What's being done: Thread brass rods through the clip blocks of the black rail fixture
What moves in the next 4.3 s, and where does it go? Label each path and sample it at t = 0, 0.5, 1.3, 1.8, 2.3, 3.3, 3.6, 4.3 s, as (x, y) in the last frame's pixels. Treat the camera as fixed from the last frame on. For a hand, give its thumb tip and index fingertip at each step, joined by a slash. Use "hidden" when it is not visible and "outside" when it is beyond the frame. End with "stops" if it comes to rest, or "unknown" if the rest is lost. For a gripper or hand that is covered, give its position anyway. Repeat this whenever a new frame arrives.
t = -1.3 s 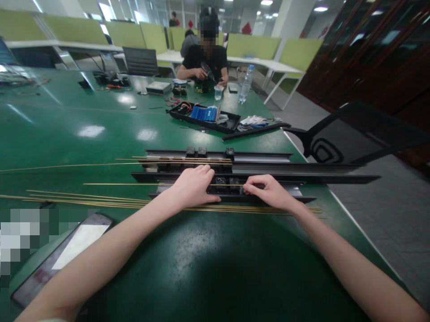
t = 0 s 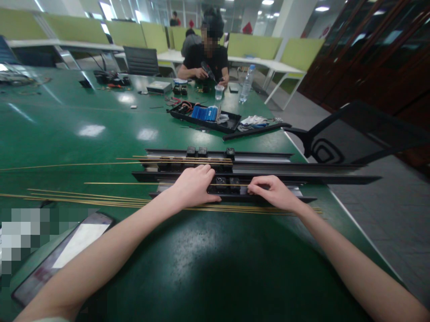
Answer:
right hand: (248, 186)/(251, 195) (250, 187)/(253, 195) (255, 189)/(257, 196) (246, 183)/(247, 189) (235, 185)/(241, 193) (238, 185)/(242, 193) (239, 186)/(243, 194) (243, 186)/(246, 194)

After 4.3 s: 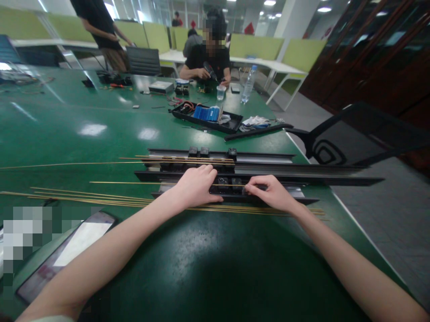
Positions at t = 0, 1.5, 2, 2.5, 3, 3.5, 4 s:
right hand: (246, 187)/(249, 195) (251, 187)/(253, 195) (252, 187)/(254, 195) (253, 187)/(254, 195) (254, 188)/(256, 196) (256, 189)/(257, 196) (257, 190)/(258, 196)

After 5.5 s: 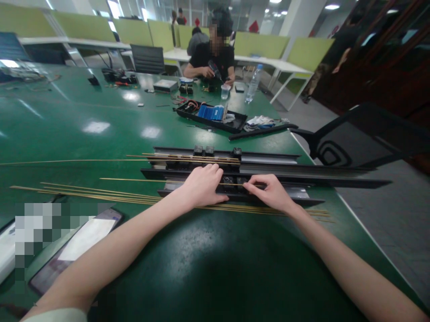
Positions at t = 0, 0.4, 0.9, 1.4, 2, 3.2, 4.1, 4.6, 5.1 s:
right hand: (244, 184)/(248, 193) (244, 184)/(249, 193) (245, 184)/(249, 193) (245, 184)/(250, 193) (245, 184)/(250, 193) (248, 184)/(252, 194) (251, 186)/(253, 194) stops

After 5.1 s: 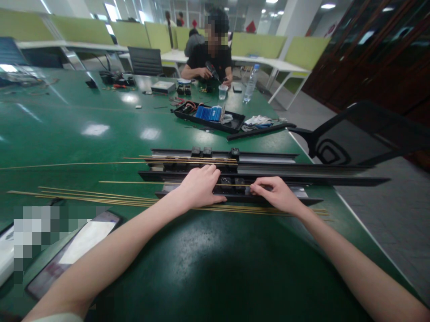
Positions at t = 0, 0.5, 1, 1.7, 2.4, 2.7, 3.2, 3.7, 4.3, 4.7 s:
right hand: (251, 186)/(253, 195) (252, 187)/(254, 195) (253, 186)/(255, 195) (254, 187)/(256, 195) (256, 187)/(257, 195) (256, 187)/(257, 195) (257, 187)/(257, 195) (258, 188)/(258, 195) stops

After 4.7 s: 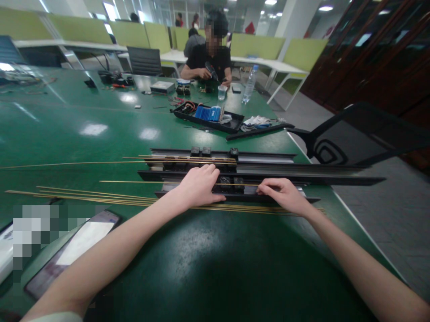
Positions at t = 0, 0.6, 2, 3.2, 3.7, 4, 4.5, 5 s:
left hand: (224, 197)/(215, 181) (224, 197)/(215, 181) (224, 196)/(215, 181) (224, 184)/(221, 185) (222, 185)/(221, 185) (222, 188)/(223, 183) (227, 190)/(226, 178) (228, 191)/(223, 181)
right hand: (259, 187)/(259, 195) (260, 187)/(260, 195) (230, 183)/(231, 187) stops

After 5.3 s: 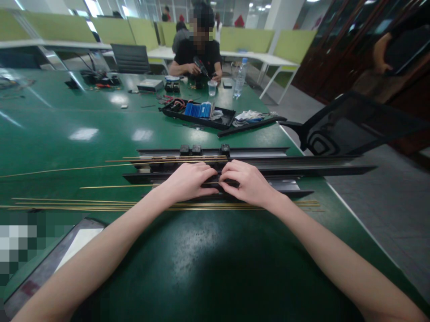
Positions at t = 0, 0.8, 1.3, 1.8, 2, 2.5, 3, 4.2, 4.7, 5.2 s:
right hand: (223, 182)/(222, 186) (224, 182)/(224, 186) (224, 182)/(225, 185) (222, 182)/(228, 184) (223, 182)/(231, 183) (225, 182)/(230, 184) (232, 183)/(238, 182) (243, 182)/(248, 188) (248, 182)/(252, 189) (254, 182)/(257, 189)

